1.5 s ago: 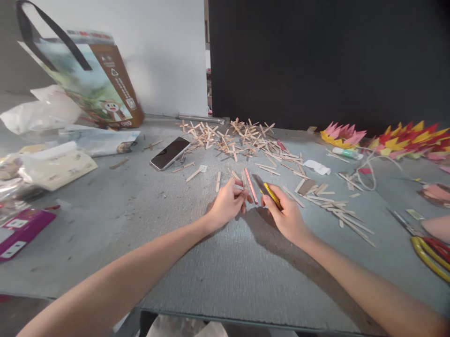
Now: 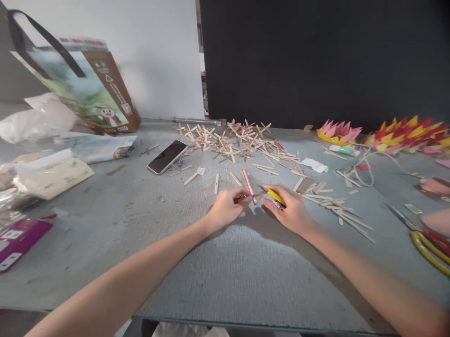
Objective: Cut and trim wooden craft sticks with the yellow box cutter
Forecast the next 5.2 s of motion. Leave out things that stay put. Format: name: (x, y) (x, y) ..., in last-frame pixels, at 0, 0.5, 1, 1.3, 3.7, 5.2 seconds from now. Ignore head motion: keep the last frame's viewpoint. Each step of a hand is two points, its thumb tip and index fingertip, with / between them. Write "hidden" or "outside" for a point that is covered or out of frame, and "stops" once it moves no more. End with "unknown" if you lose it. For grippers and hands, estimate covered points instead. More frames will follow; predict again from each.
yellow box cutter: (274, 196) (269, 197) (256, 198) (256, 199) (252, 203) (254, 205)
wooden craft stick: (252, 196) (250, 197) (242, 193) (242, 194) hidden (238, 193)
left hand: (254, 198)/(251, 201) (259, 198)/(255, 201) (248, 190)/(242, 189) (247, 193)/(241, 187) unknown
right hand: (265, 198)/(263, 190) (259, 200)/(259, 203) (263, 207)/(251, 191) (264, 207)/(251, 191) (269, 220)/(250, 194) (257, 209)/(247, 196)

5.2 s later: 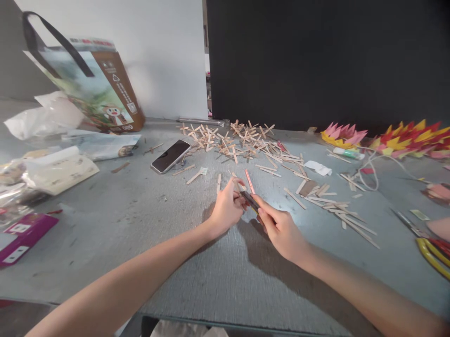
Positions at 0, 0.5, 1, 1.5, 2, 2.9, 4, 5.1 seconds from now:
yellow box cutter: (256, 206) (259, 213) (262, 209) (279, 191) (268, 207) (264, 204) (270, 199) (258, 208)
wooden craft stick: (240, 194) (240, 193) (239, 191) (242, 193) (253, 204) (253, 204) (253, 201) (251, 213)
left hand: (244, 200)/(245, 188) (244, 198)/(244, 187) (243, 197)/(243, 186) (253, 196)/(243, 194) (255, 214)/(259, 207) (255, 211)/(255, 222) (255, 204)/(256, 207) (253, 218)/(259, 221)
right hand: (259, 211)/(250, 197) (257, 206)/(250, 194) (259, 206)/(251, 198) (269, 195)/(267, 191) (263, 207)/(259, 204) (265, 208)/(257, 201) (272, 205)/(263, 197) (267, 207)/(256, 202)

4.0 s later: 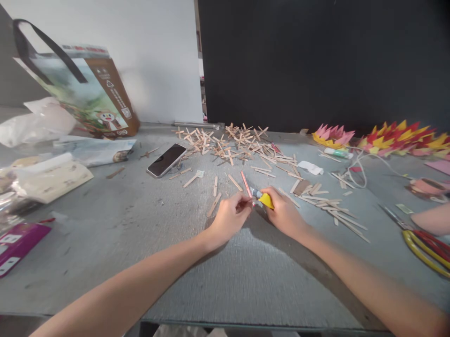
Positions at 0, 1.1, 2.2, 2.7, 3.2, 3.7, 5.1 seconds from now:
yellow box cutter: (266, 199) (254, 209) (259, 206) (257, 218) (253, 220) (255, 214) (259, 214)
wooden craft stick: (250, 201) (248, 213) (249, 211) (249, 207) stops
left hand: (252, 205)/(253, 207) (250, 219)/(255, 221) (254, 220)/(255, 226) (257, 199)/(253, 205) (256, 196)/(252, 202) (257, 197)/(252, 203) (261, 215)/(260, 201)
right hand: (268, 205)/(259, 197) (263, 207)/(252, 202) (263, 210)/(258, 207) (255, 217)/(251, 215) (252, 219)/(250, 217) (253, 216)/(256, 218) (256, 216)/(256, 214)

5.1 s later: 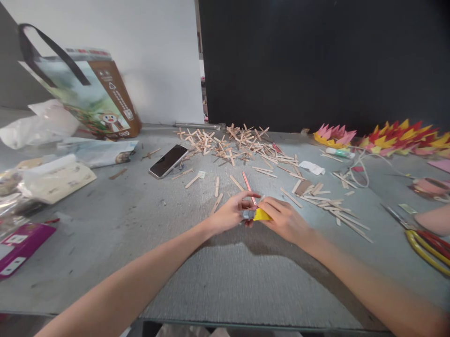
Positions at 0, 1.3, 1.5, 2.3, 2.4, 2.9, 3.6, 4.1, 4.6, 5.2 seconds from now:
yellow box cutter: (261, 214) (266, 204) (264, 205) (265, 204) (265, 204) (265, 204) (263, 205) (264, 205) (263, 203) (264, 201)
left hand: (263, 215)/(262, 201) (256, 208)/(249, 182) (256, 208)/(249, 184) (258, 208)/(250, 188) (258, 208)/(250, 188) (257, 208)/(250, 188) (256, 210)/(251, 189) (257, 209)/(251, 188) (256, 208)/(250, 186) (255, 205)/(247, 183)
right hand: (257, 216)/(258, 214) (261, 208)/(256, 201) (261, 208)/(256, 200) stops

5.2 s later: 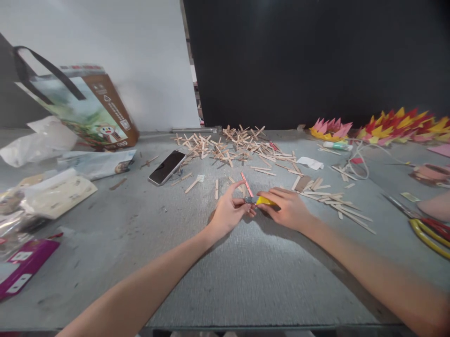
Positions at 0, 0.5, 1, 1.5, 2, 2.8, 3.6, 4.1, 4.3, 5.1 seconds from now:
yellow box cutter: (264, 200) (270, 193) (278, 196) stops
wooden craft stick: (247, 204) (240, 198) (251, 204) (251, 206) (252, 204) (253, 206) (253, 206) (253, 209) (253, 209) (257, 207)
left hand: (255, 205)/(246, 183) (251, 198)/(237, 182) (256, 210)/(253, 188) (255, 213)/(257, 190) (256, 211)/(257, 190) (257, 213)/(255, 188) (255, 212)/(256, 192) (253, 205)/(258, 196) (253, 204)/(260, 199) (258, 206)/(259, 207)
right hand: (260, 205)/(257, 198) (263, 196)/(263, 193) (258, 208)/(249, 202) (256, 207)/(253, 206) (255, 204)/(255, 206) (256, 209)/(256, 212) (256, 210)/(258, 216) (254, 213)/(257, 219) (255, 212)/(259, 218) (262, 201)/(265, 206)

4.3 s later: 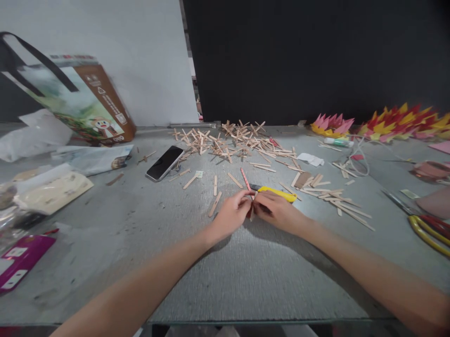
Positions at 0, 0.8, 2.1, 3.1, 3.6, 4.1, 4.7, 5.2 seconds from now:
wooden craft stick: (252, 206) (256, 203) (256, 194) stops
left hand: (252, 200)/(259, 195) (257, 203)/(258, 204) (257, 203)/(256, 200) (256, 207)/(258, 206) stops
right hand: (254, 208)/(258, 215) (261, 198)/(264, 203) (255, 199)/(258, 193) (255, 198)/(261, 207) stops

